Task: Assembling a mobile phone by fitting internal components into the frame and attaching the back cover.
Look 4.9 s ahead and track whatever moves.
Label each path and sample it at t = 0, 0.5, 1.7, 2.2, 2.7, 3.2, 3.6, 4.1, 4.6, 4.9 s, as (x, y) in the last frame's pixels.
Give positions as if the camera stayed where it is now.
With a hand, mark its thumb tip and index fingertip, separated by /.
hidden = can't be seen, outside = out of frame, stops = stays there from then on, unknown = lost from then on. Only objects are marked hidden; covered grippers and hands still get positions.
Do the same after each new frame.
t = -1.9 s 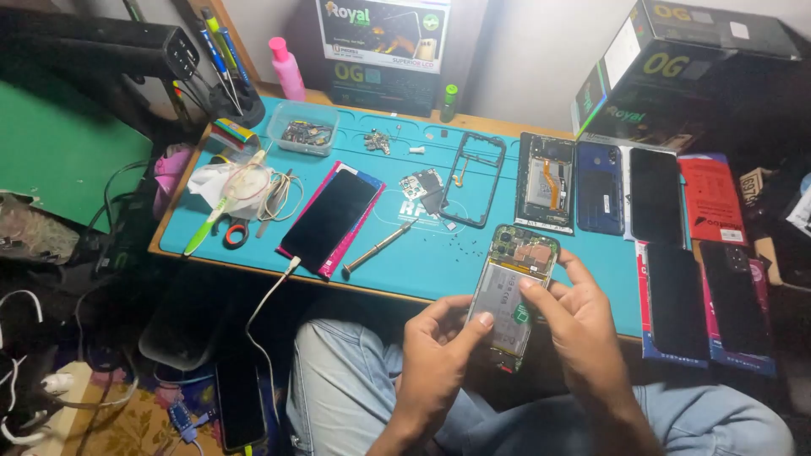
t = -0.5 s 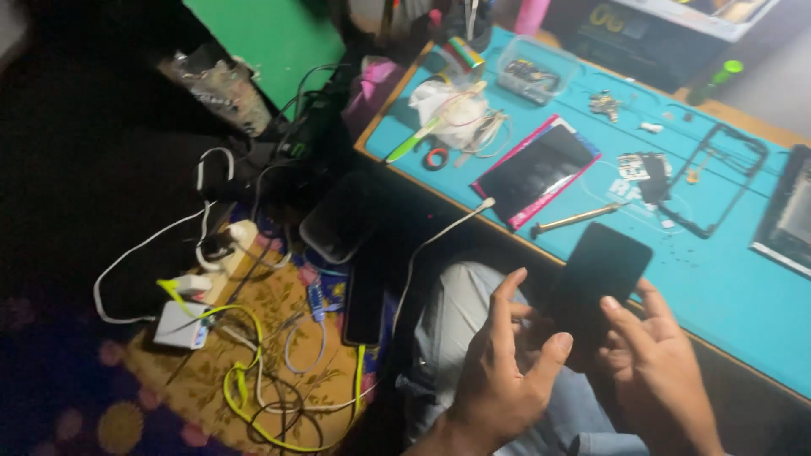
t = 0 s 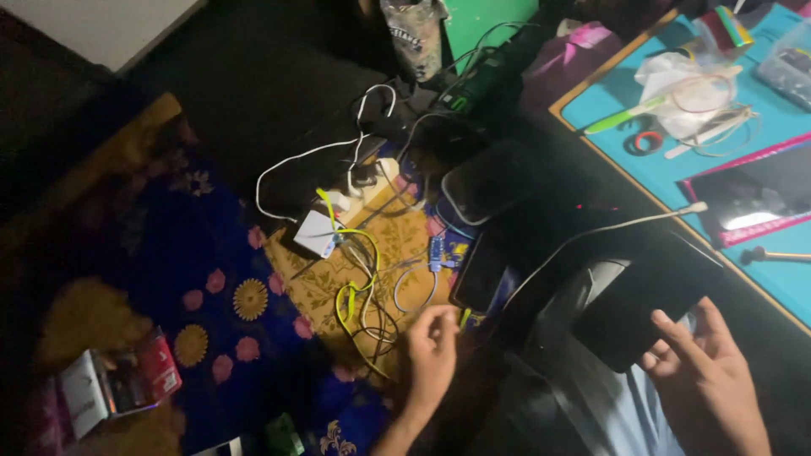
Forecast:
black smartphone with open back: (646, 301) (546, 287) (549, 294) (553, 296) (595, 291) (595, 293) (596, 291) (600, 292) (613, 292) (612, 293)
neon yellow charging cable: (346, 301) (346, 301) (346, 301) (346, 301) (346, 301) (346, 300) (349, 298) (358, 294) (384, 304) (387, 305)
black charging cable: (375, 342) (375, 342) (371, 378) (383, 355) (368, 365) stops
left hand: (450, 313)/(459, 314) (309, 398)/(316, 392) (337, 335)/(353, 329) (488, 361)/(510, 370) (301, 337)/(288, 322) (475, 311)/(467, 313) (473, 306)/(473, 317) (500, 334)/(504, 327) (548, 338)/(548, 336) (552, 338)/(551, 336)
right hand: (655, 317)/(694, 298) (551, 305)/(555, 274) (667, 416)/(581, 287) (564, 313)/(571, 285) (668, 387)/(619, 284) (600, 314)/(611, 277) (600, 308)/(610, 273) (607, 308)/(613, 271) (613, 311)/(631, 278) (612, 312)/(630, 280)

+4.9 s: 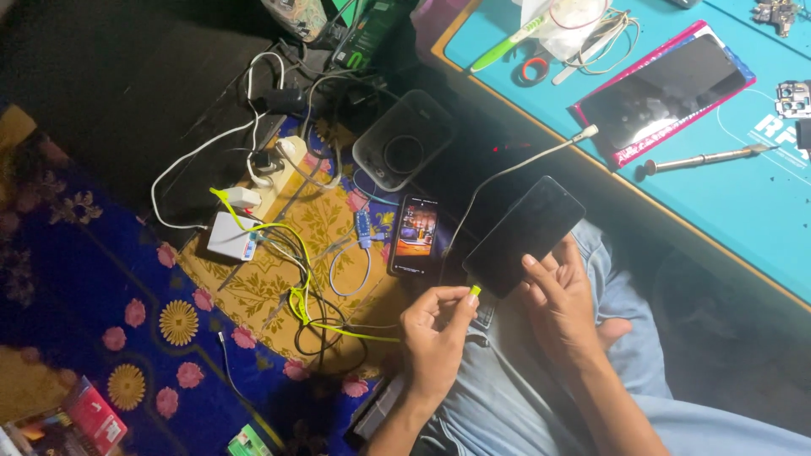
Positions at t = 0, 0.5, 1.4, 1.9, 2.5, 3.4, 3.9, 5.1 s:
black smartphone with open back: (523, 237) (525, 239) (541, 231) (541, 232) (538, 233) (545, 232) stops
left hand: (472, 297)/(472, 295) (480, 298)/(479, 297) (553, 339)/(547, 344) stops
right hand: (524, 258)/(539, 220) (524, 259)/(538, 219) (576, 249)/(558, 214) (582, 247)/(555, 213) (582, 248)/(554, 213) (586, 249)/(559, 213) stops

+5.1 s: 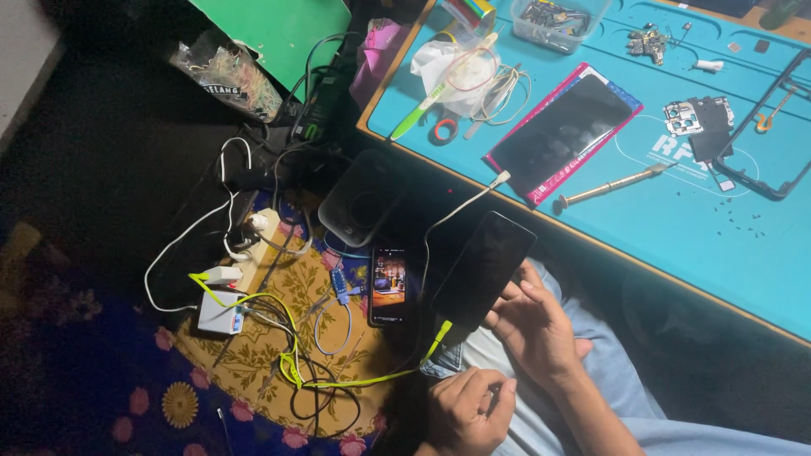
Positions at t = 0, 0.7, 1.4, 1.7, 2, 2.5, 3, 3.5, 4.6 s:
black smartphone with open back: (485, 271) (485, 272) (484, 271) (484, 272) (484, 272) (471, 277) (413, 290) (421, 302) (444, 298)
left hand: (508, 379)/(504, 387) (508, 380)/(504, 387) (508, 380)/(505, 385) (509, 378)/(504, 387) (504, 375)/(502, 378) (483, 313)/(448, 250) (388, 316)/(441, 276) (387, 323)/(441, 306) (447, 323)/(463, 273)
right hand: (521, 285)/(498, 252) (520, 285)/(499, 253) (522, 285)/(499, 251) (522, 285)/(499, 253) (522, 286)/(500, 253) (513, 294)/(479, 260) (456, 293)/(459, 253) (444, 277)/(443, 266) (494, 287)/(476, 256)

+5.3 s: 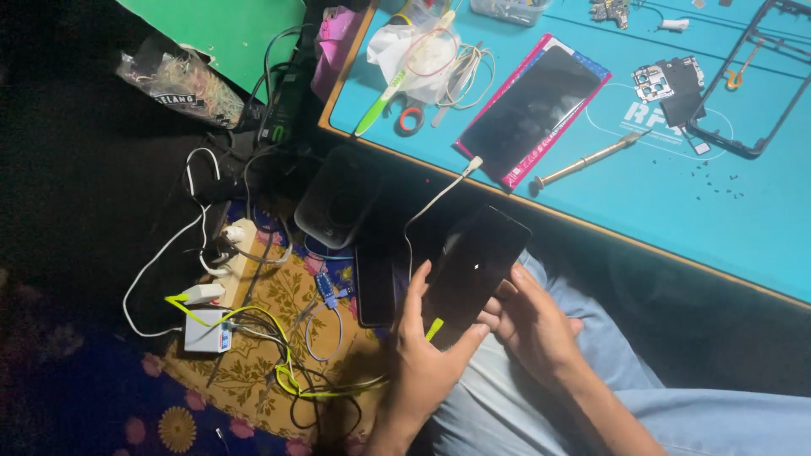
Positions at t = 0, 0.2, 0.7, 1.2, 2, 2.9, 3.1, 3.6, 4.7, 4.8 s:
left hand: (483, 329)/(428, 263) (478, 335)/(437, 278) (479, 333)/(440, 280) (478, 331)/(423, 282) (506, 367)/(499, 375) stops

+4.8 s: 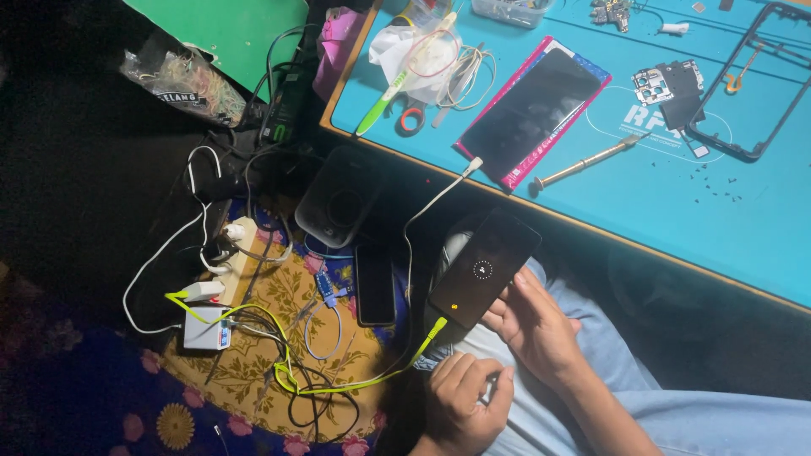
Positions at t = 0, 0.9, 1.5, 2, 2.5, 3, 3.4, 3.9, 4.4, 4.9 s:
black smartphone with open back: (484, 269) (484, 269) (484, 269) (483, 268) (484, 268) (485, 267) (484, 267) (470, 274) (416, 296) (421, 288)
left hand: (508, 365)/(501, 375) (508, 364)/(501, 374) (508, 364)/(501, 373) (507, 363)/(502, 372) (508, 364)/(502, 371) (508, 364)/(502, 371) (509, 362)/(501, 372) (485, 325)/(417, 263) (414, 313)/(424, 259) (434, 317)/(407, 254)
right hand: (512, 276)/(487, 259) (513, 276)/(488, 258) (513, 276)/(488, 259) (513, 276)/(487, 258) (513, 275)/(487, 259) (514, 275)/(493, 263) (513, 274)/(491, 260) (505, 283)/(471, 255) (446, 305)/(423, 273) (439, 301)/(439, 270)

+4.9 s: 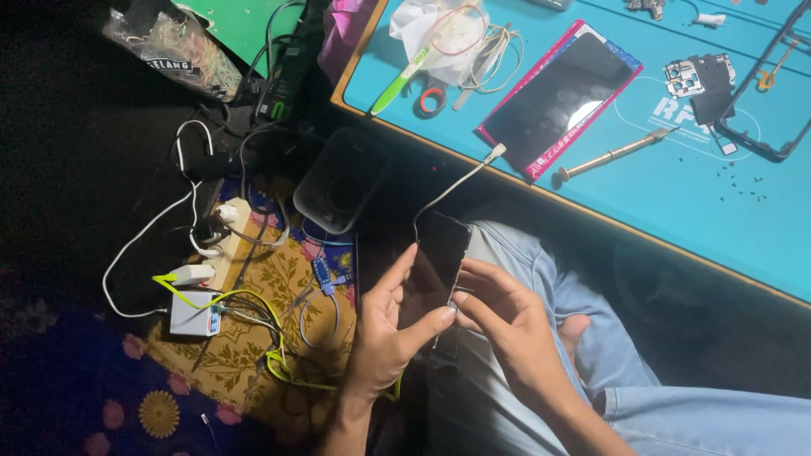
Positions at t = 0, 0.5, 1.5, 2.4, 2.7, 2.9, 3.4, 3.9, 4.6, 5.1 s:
black smartphone with open back: (435, 281) (438, 280) (452, 273) (487, 249) (488, 250) (489, 251) (488, 257) (464, 264) (569, 215) (457, 261)
neon yellow charging cable: (276, 362) (276, 362) (276, 362) (271, 365) (270, 367) (269, 367) (264, 370) (240, 384) (226, 392) (254, 369)
left hand: (449, 312)/(419, 245) (453, 312)/(422, 244) (435, 309)/(425, 243) (437, 305)/(430, 296) (437, 306)/(430, 295) (440, 309)/(438, 302) (444, 317)/(449, 335) (418, 330)/(418, 353) (348, 373)/(358, 395) (278, 382)/(278, 368)
right hand: (455, 296)/(453, 263) (459, 296)/(457, 269) (472, 297)/(476, 253) (486, 277)/(506, 234) (486, 277)/(505, 236) (484, 279)/(508, 237) (483, 283)/(506, 245) (458, 291)/(475, 247) (525, 243)/(539, 228) (562, 346)/(484, 279)

